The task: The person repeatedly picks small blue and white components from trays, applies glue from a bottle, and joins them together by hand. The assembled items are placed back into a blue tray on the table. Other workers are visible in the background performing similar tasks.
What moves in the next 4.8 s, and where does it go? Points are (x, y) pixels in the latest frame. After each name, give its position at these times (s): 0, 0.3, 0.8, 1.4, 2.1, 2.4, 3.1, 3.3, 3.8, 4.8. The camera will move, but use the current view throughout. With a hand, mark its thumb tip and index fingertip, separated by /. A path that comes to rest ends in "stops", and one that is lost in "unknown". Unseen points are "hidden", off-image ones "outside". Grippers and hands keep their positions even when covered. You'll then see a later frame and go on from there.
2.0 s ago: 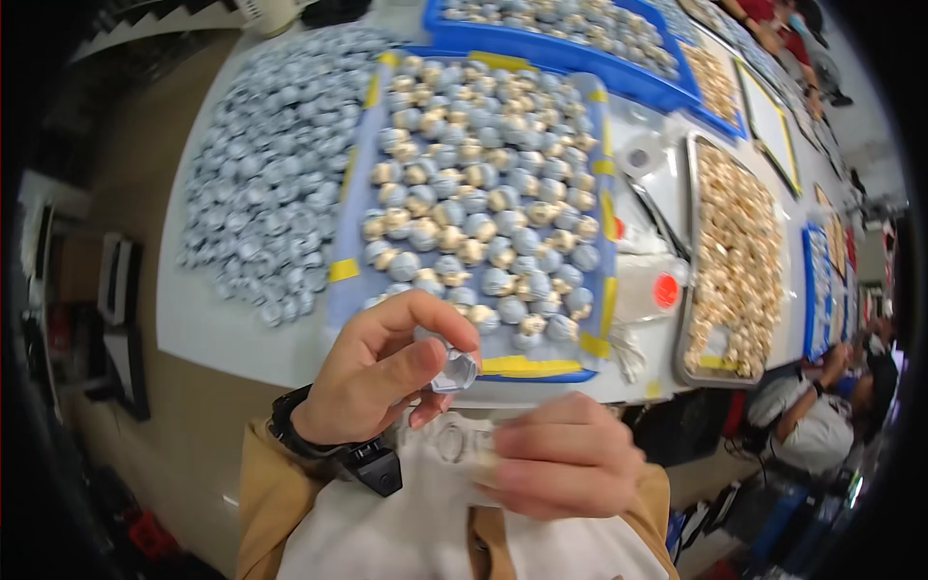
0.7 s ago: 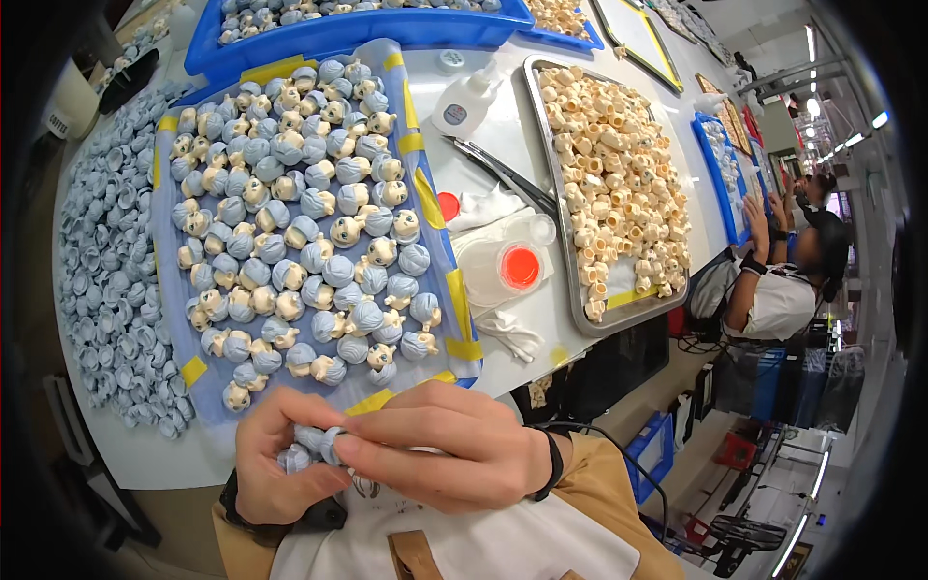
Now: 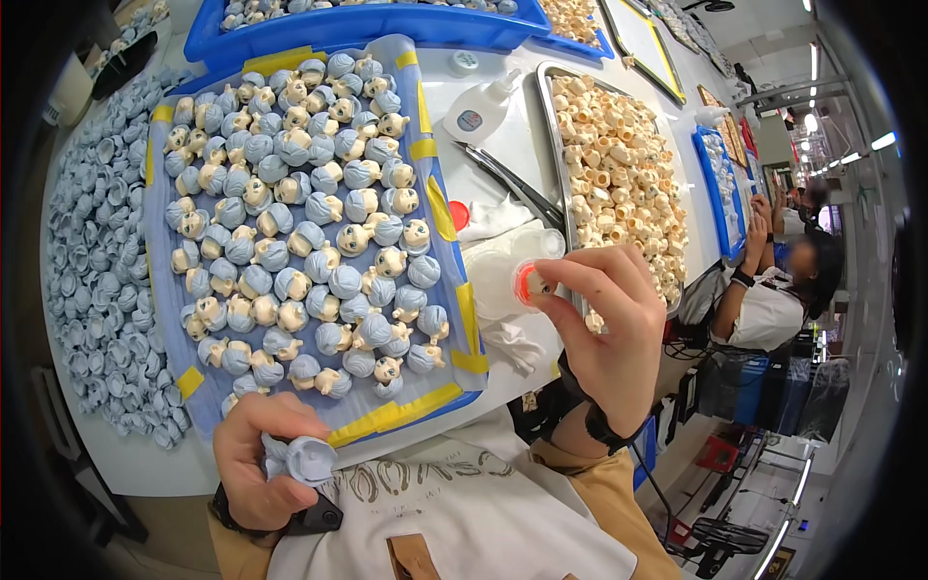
white glue bottle: (480, 110) (480, 110) (480, 110) (480, 110) (480, 110) (480, 110) (632, 208) (622, 306) (597, 330) (597, 332)
cream doll head: (539, 283) (538, 281) (420, 469) (361, 462) (325, 441) (305, 432) (258, 406) stops
light blue doll hair cap: (310, 460) (327, 463) (370, 455) (358, 473) (331, 456) hidden hidden hidden hidden hidden
light blue doll hair cap: hidden hidden hidden hidden hidden hidden (263, 513) (261, 496) (252, 489) (254, 461)
left hand: (301, 494)/(305, 429) (323, 502)/(327, 431) (381, 494)/(373, 429) (325, 461)/(374, 448) (305, 462)/(356, 445) (266, 441)/(298, 382) (240, 537)/(292, 497) (237, 524)/(272, 470) (192, 482)/(277, 467) (235, 491)/(267, 427)
right hand: (547, 296)/(551, 271) (545, 297)/(555, 272) (430, 484)/(430, 454) (376, 493)/(357, 448) (437, 530)/(419, 463) (591, 177)/(594, 121) (637, 216)/(644, 172) (619, 321)/(614, 271) (592, 343)/(586, 299) (591, 345)/(586, 303)

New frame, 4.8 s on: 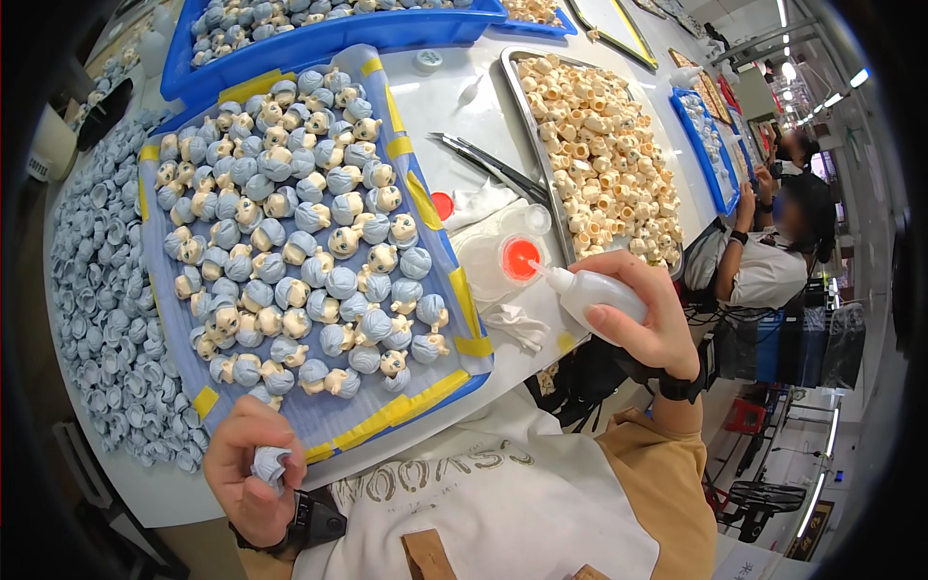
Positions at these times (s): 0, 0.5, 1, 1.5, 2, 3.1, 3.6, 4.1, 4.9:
white glue bottle: (594, 299) (595, 301) (594, 300) (594, 300) (584, 302) (464, 98) stops
light blue doll hair cap: (270, 465) (287, 472) (286, 477) (292, 474) (292, 472) (288, 494) (336, 474) (308, 476) (302, 503)
left hand: (251, 495)/(281, 433) (262, 495)/(277, 435) (264, 501)/(278, 438) (268, 498)/(285, 436) (273, 498)/(286, 433) (273, 519)/(274, 452) (332, 499)/(319, 436) (300, 512)/(303, 426) (290, 531)/(284, 461)
right hand: (592, 314)/(581, 274) (592, 314)/(581, 274) (591, 314)/(582, 273) (590, 319)/(581, 271) (577, 324)/(574, 285) (626, 168)/(627, 156) (610, 277)/(617, 257) (595, 149)/(597, 113) (580, 158)/(577, 119)

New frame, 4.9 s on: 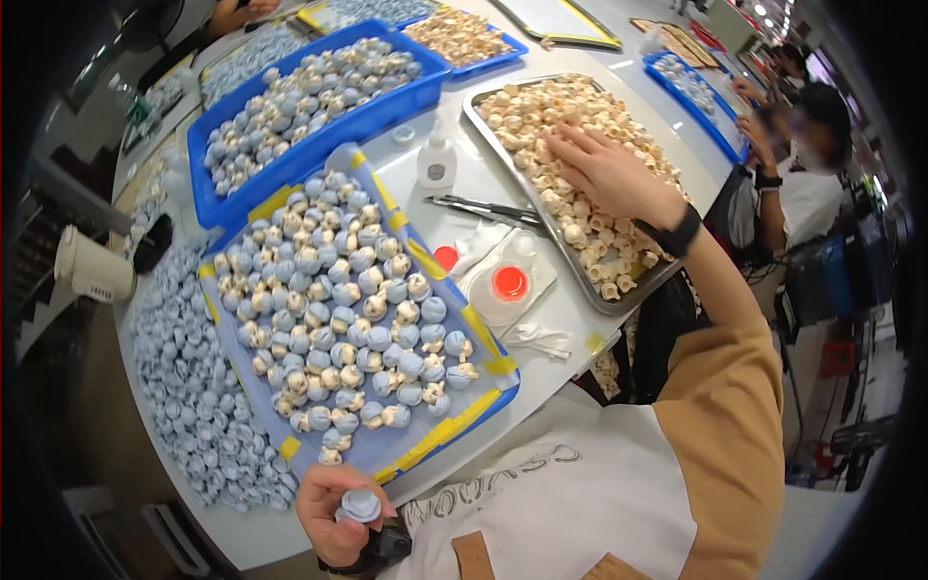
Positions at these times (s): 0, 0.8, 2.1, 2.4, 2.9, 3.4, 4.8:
cream doll head: hidden hidden (460, 440) (455, 431) (574, 290) (533, 280) (462, 498)
light blue doll hair cap: (361, 505) (404, 512) (443, 462) (445, 464) (444, 468) (422, 463) (459, 491)
left hand: (347, 523)/(350, 477) (393, 531)/(407, 485) (440, 475)/(447, 432) (443, 480)/(453, 441) (449, 488)/(452, 442) (416, 479)/(425, 439) (449, 511)/(453, 481)
right hand: (564, 171)/(550, 136) (606, 142)/(601, 129) (464, 449)/(447, 423) (463, 448)/(442, 414) (563, 316)/(573, 273) (534, 297)/(527, 271) (478, 498)/(463, 499)

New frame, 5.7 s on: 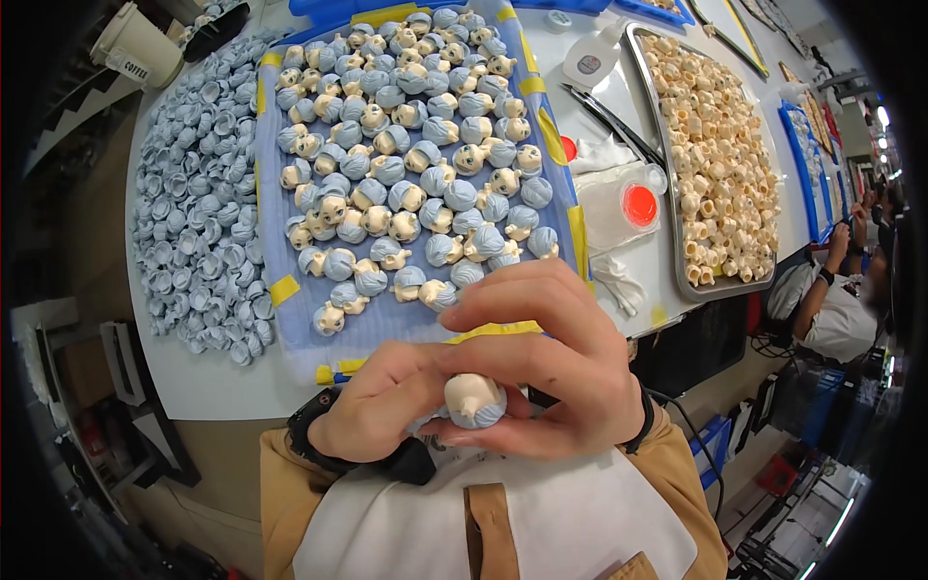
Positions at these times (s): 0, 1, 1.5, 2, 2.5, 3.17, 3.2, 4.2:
cream doll head: (467, 394) (334, 346) (331, 329) stops
cream doll head: hidden hidden hidden (717, 229) (526, 377) (638, 325) (674, 285) (656, 216)
light blue doll hair cap: hidden hidden (400, 382) (438, 378) (466, 377) (471, 379) (472, 373) (463, 348)
left hand: (452, 369)/(507, 400) (336, 367)/(319, 337) (409, 372)/(419, 377) (439, 390)/(463, 333) (472, 407)/(485, 347) (481, 413)/(497, 362) (477, 406)/(492, 353) (465, 382)/(463, 316)
right hand: (456, 424)/(457, 357) (748, 253)/(766, 227) (751, 224)/(755, 216) (704, 232)/(712, 210) (532, 390)/(530, 356) (619, 343)/(641, 296) (658, 309)/(687, 254) (662, 235)/(670, 204)

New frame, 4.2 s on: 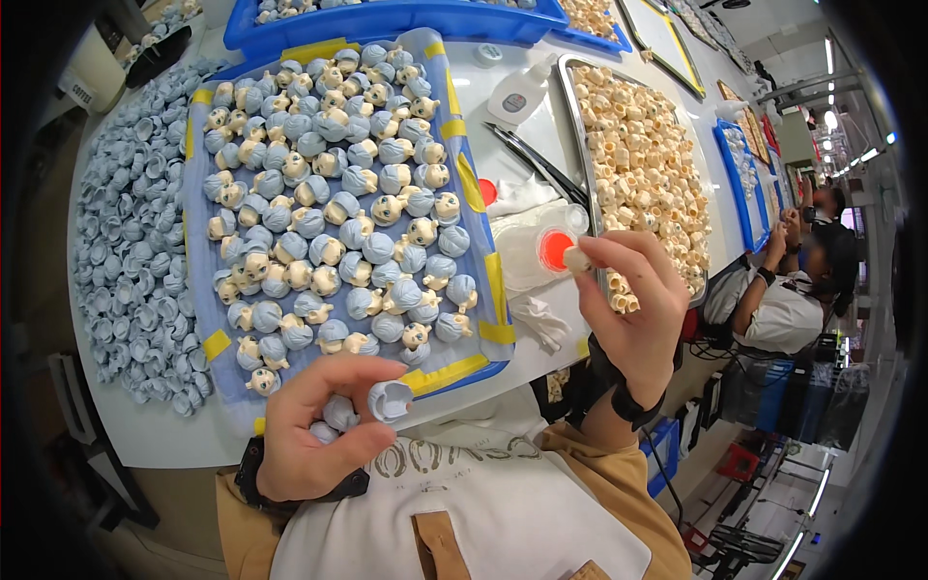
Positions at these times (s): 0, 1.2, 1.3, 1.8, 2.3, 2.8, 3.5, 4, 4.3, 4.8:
cream doll head: (577, 260) (576, 262) (578, 263) (479, 449) (410, 431) (361, 405) (302, 367) stops
cream doll head: hidden hidden hidden hidden hidden hidden (583, 438) (399, 449) (603, 268) (574, 256)
light blue doll hair cap: (389, 400) (403, 414) (405, 414) (416, 420) (394, 436) hidden hidden hidden hidden hidden
light blue doll hair cap: hidden hidden hidden hidden hidden hidden (373, 426) (371, 444) (336, 437) (209, 332)
light blue doll hair cap: hidden hidden hidden hidden hidden hidden hidden (323, 448) (301, 441) (232, 377)
left hand: (394, 432)/(386, 369) (405, 443)/(391, 382) (410, 444)/(394, 383) (414, 452)/(408, 387) (388, 440)/(389, 352) (219, 423)/(217, 351) (357, 438)/(382, 382) (392, 475)/(371, 414) (312, 471)/(338, 398) (172, 347)/(206, 299)
right hand: (584, 276)/(591, 247) (581, 277)/(589, 248) (582, 279)/(592, 251) (497, 438)/(490, 439) (413, 446)/(396, 406) (350, 442)/(319, 401) (569, 464)/(594, 428) (403, 461)/(387, 419) (600, 279)/(615, 250) (576, 272)/(582, 244)

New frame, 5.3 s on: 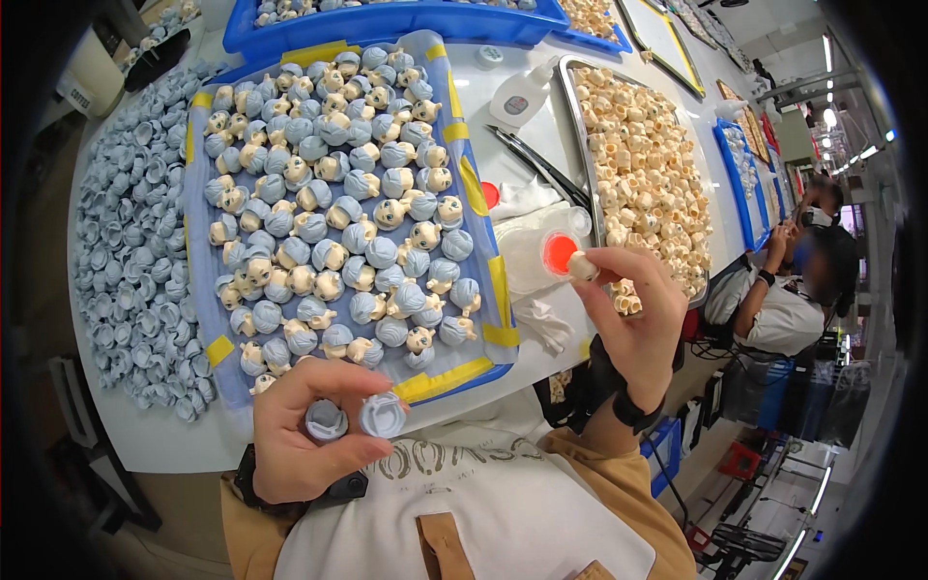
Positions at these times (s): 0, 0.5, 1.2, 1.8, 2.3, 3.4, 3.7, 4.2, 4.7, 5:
cream doll head: (583, 267) (431, 433) hidden hidden hidden hidden hidden hidden hidden hidden
cream doll head: hidden hidden hidden (676, 281) (451, 401) (578, 258) (578, 259) (584, 266) (433, 408) (455, 443)
light blue doll hair cap: (383, 416) (411, 430) hidden hidden hidden hidden hidden hidden hidden hidden
light blue doll hair cap: (326, 420) (343, 433) (157, 415) (347, 414) hidden (407, 411) (401, 391) (400, 388) (411, 402) (432, 439)
left hand: (393, 445)/(372, 378) (416, 459)/(397, 406) (133, 445)/(121, 365) (337, 426)/(315, 345) (436, 442)/(441, 381) (412, 436)/(417, 388) (403, 420)/(405, 365) (392, 426)/(385, 361) (407, 433)/(402, 374) (431, 474)/(424, 419)
right hand: (586, 290)/(597, 260) (444, 450)/(429, 414) (398, 454)/(387, 408) (664, 281)/(677, 261) (470, 423)/(460, 400) (580, 264)/(591, 244) (579, 267)/(589, 246) (582, 278)/(601, 259) (448, 427)/(446, 390) (459, 460)/(460, 419)

